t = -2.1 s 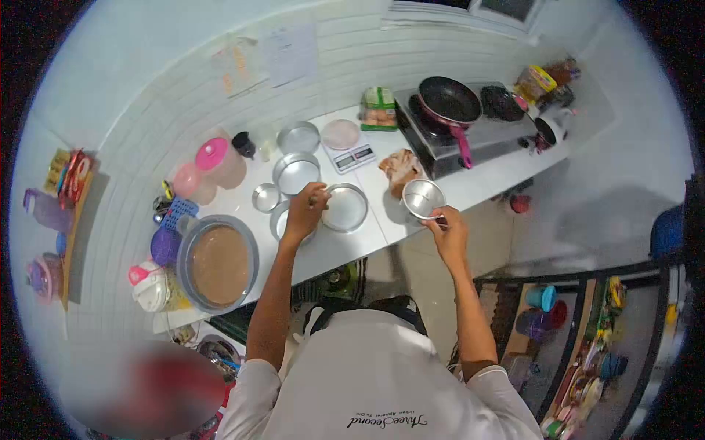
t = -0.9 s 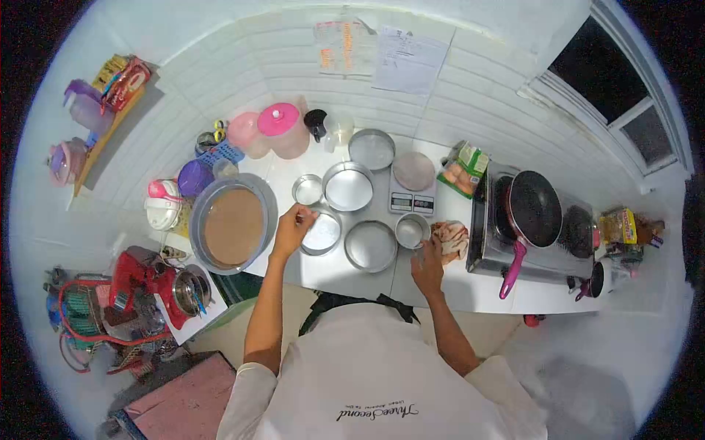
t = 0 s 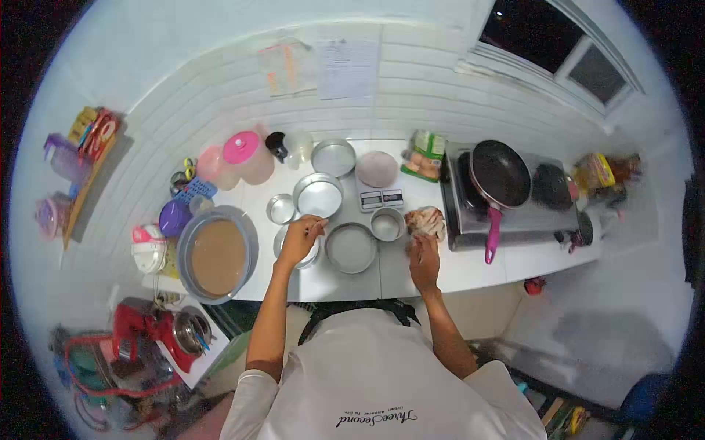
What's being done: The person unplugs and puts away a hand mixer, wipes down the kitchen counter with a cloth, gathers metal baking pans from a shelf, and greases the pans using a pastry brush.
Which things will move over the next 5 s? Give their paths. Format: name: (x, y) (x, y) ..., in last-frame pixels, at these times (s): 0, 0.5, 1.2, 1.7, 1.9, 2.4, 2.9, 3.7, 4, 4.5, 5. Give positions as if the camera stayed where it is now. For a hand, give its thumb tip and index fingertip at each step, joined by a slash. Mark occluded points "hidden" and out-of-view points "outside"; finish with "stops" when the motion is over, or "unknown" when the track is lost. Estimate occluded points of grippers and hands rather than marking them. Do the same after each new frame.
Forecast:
margarine tub with plastic bag: hidden hidden outside outside outside outside outside (433, 315) (411, 282) (404, 268) (403, 268)
orange pastry brush with clear handle: hidden hidden hidden hidden hidden hidden outside (459, 299) (428, 262) (423, 254) hidden
left hand: (324, 223)/(322, 232) (379, 269)/(375, 265) (496, 386)/(495, 380) outside outside outside outside (422, 339)/(430, 295) (404, 304)/(401, 265) (402, 288)/(397, 251) (395, 289)/(386, 262)
right hand: (416, 244)/(417, 237) (467, 349)/(474, 343) outside outside outside outside outside (422, 332)/(454, 323) (402, 300)/(419, 286) (437, 294)/(438, 286) (459, 275)/(458, 266)

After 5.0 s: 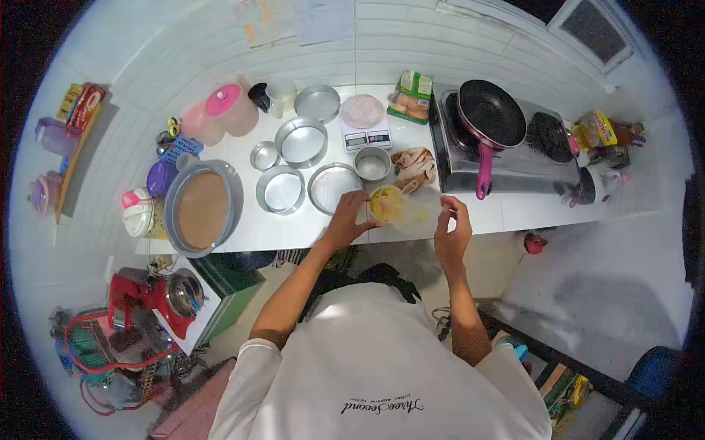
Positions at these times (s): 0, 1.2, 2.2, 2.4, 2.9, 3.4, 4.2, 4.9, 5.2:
margarine tub with plastic bag: (388, 205) (390, 198) (389, 198) (391, 199) (392, 196) (391, 194) (364, 185) stops
orange pastry brush with clear handle: hidden (396, 200) (396, 201) (400, 203) (397, 209) (418, 190) (332, 168) (325, 174) (335, 150)
large round metal cake pan: (301, 142) (301, 142) (301, 142) (301, 142) (301, 142) (301, 142) (301, 142) (309, 143) (315, 138)
left hand: (379, 227)/(369, 197) (373, 230)/(374, 221) (373, 213)/(375, 208) (375, 217)/(377, 210) (382, 215)/(382, 208) (378, 214)/(378, 204) (269, 176)/(259, 167) (286, 135)/(288, 134) (294, 144)/(291, 130)
right hand: (447, 208)/(446, 198) (397, 204)/(395, 198) (401, 207)/(399, 200) (407, 211)/(407, 203) (418, 231)/(403, 214) (453, 194)/(441, 193) (376, 161)/(363, 170) (362, 183)/(347, 191) (377, 154)/(362, 162)

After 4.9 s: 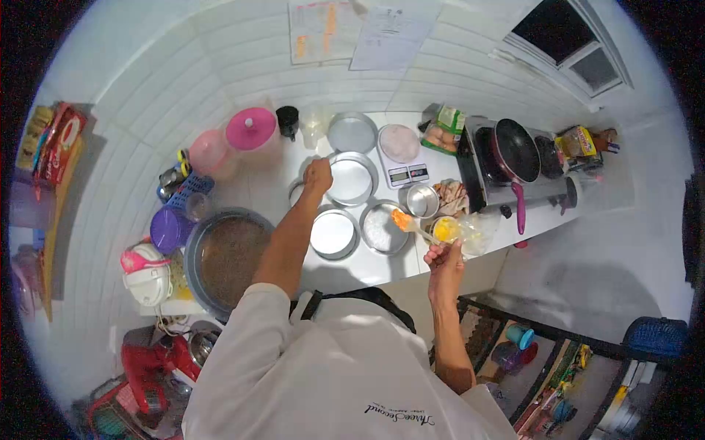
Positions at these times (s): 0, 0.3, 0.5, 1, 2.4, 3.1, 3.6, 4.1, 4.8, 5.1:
orange pastry brush with clear handle: (418, 230) (430, 208) (427, 188) (391, 158) (366, 188) (370, 189) (372, 165) (396, 155) (371, 197) (399, 165)
large round metal cake pan: (349, 178) (351, 170) (361, 170) (377, 172) (385, 164) (387, 171) (385, 173) (386, 175) (385, 184) (374, 176)
left hand: (323, 170)/(324, 168) (327, 177)/(322, 162) (340, 169)/(320, 166) (343, 175)/(331, 154) (337, 178)/(336, 153) (342, 177)/(338, 146) (342, 167)/(341, 146) (347, 172)/(341, 149) (351, 177)/(347, 151) (339, 171)/(335, 149)
right hand: (461, 241)/(443, 246) (474, 216)/(456, 221) (470, 195)/(455, 200) (409, 168)/(401, 161) (390, 200)/(381, 187) (388, 190)/(376, 178) (402, 198)/(380, 176) (398, 179)/(389, 159) (391, 193)/(384, 197) (414, 183)/(405, 166)

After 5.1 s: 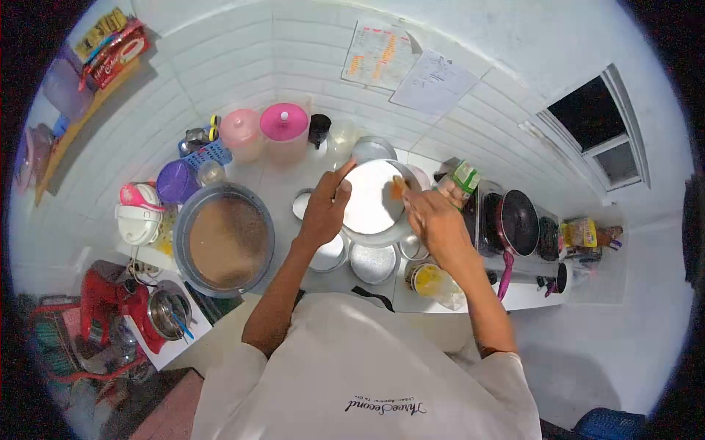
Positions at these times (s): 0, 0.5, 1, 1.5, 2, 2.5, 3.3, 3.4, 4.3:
orange pastry brush with clear handle: (403, 196) (378, 219) (367, 224) (362, 228) (393, 202) (392, 213) (396, 218) (434, 222) (435, 281)
left hand: (349, 183)/(352, 164) (343, 178)/(343, 156) (352, 187)/(350, 163) (344, 179)/(353, 176) (348, 179)/(349, 177) (348, 183)/(349, 174) (343, 181)/(334, 172) (338, 186)/(326, 175) (347, 191)/(335, 188)
right hand: (411, 216)/(409, 198) (388, 240)/(383, 225) (374, 228)/(375, 219) (381, 237)/(372, 228) (396, 231)/(387, 215) (396, 222)/(391, 207) (425, 224)/(411, 221) (463, 232)/(449, 230) (437, 289)/(435, 284)

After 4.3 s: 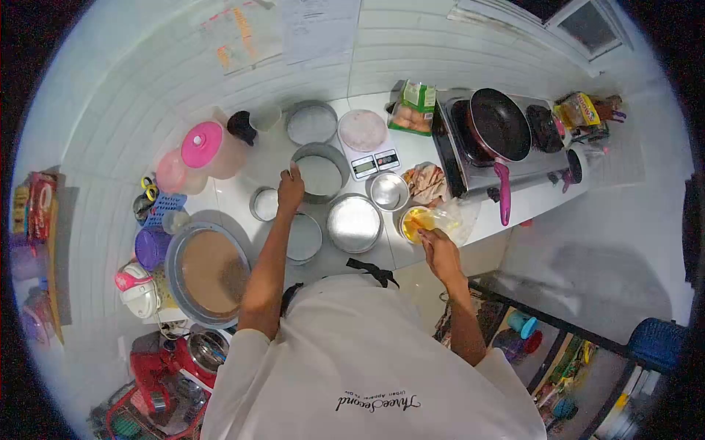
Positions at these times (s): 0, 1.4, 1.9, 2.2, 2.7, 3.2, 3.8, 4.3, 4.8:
orange pastry brush with clear handle: (421, 229) (425, 212) (310, 201) (293, 195) (316, 190) (291, 207) (310, 212) (314, 180) (310, 215)
large round metal cake pan: (318, 173) (298, 171) stops
medium round metal cake pan: (301, 238) (301, 240) (298, 201) (306, 191) (300, 184) (297, 185) (297, 196) stops
left hand: (299, 169)/(290, 170) (280, 223)/(280, 217) (272, 203)/(273, 194) (274, 189)/(274, 170) (265, 183)/(266, 157) (260, 182)/(263, 157) (260, 192)/(266, 163) stops
right hand: (425, 238)/(423, 231) (474, 207)/(457, 209) (347, 202)/(339, 193) (317, 217)/(306, 202) (336, 201)/(330, 188) (320, 229)/(308, 213) (324, 224)/(321, 211) (329, 214)/(323, 199) (321, 230)/(311, 208)

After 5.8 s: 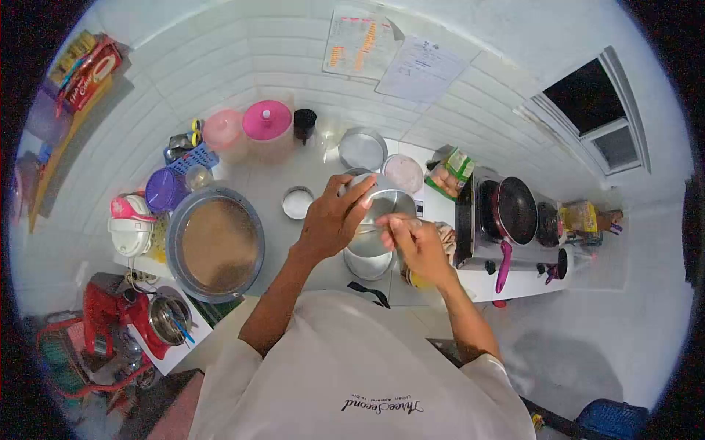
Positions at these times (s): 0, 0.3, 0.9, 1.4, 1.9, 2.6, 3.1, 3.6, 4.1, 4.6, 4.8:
orange pastry brush with clear handle: (371, 228) (392, 197) (383, 208) (377, 219) (363, 234) (442, 272) (429, 271) (442, 273) (449, 261) (438, 241) (429, 228)
medium round metal cake pan: (378, 211) (376, 209) (366, 217) (362, 213) (343, 213) (311, 251) stops
mini round metal baking tin: (297, 202) (297, 202) (297, 202) (297, 202) (297, 202) (297, 202) (297, 202) (297, 202) (299, 202) (308, 193) (315, 190)
left hand: (364, 202)/(371, 178) (356, 189)/(360, 174) (342, 189)/(348, 182) (337, 188)/(344, 175) (317, 195)/(322, 183) (294, 235)/(290, 231) (290, 234)/(289, 230) (288, 228)/(282, 221) (287, 204)/(274, 203) (297, 203)/(288, 192) (304, 196)/(295, 190)
right hand: (391, 230)/(382, 230) (389, 226)/(386, 209) (389, 239)/(382, 224) (383, 244)/(381, 231) (387, 244)/(380, 236) (456, 274)/(452, 271) (432, 274)/(432, 269) (473, 269)/(462, 272) (486, 268)/(473, 270) (480, 250)/(466, 250) (477, 238)/(463, 236)

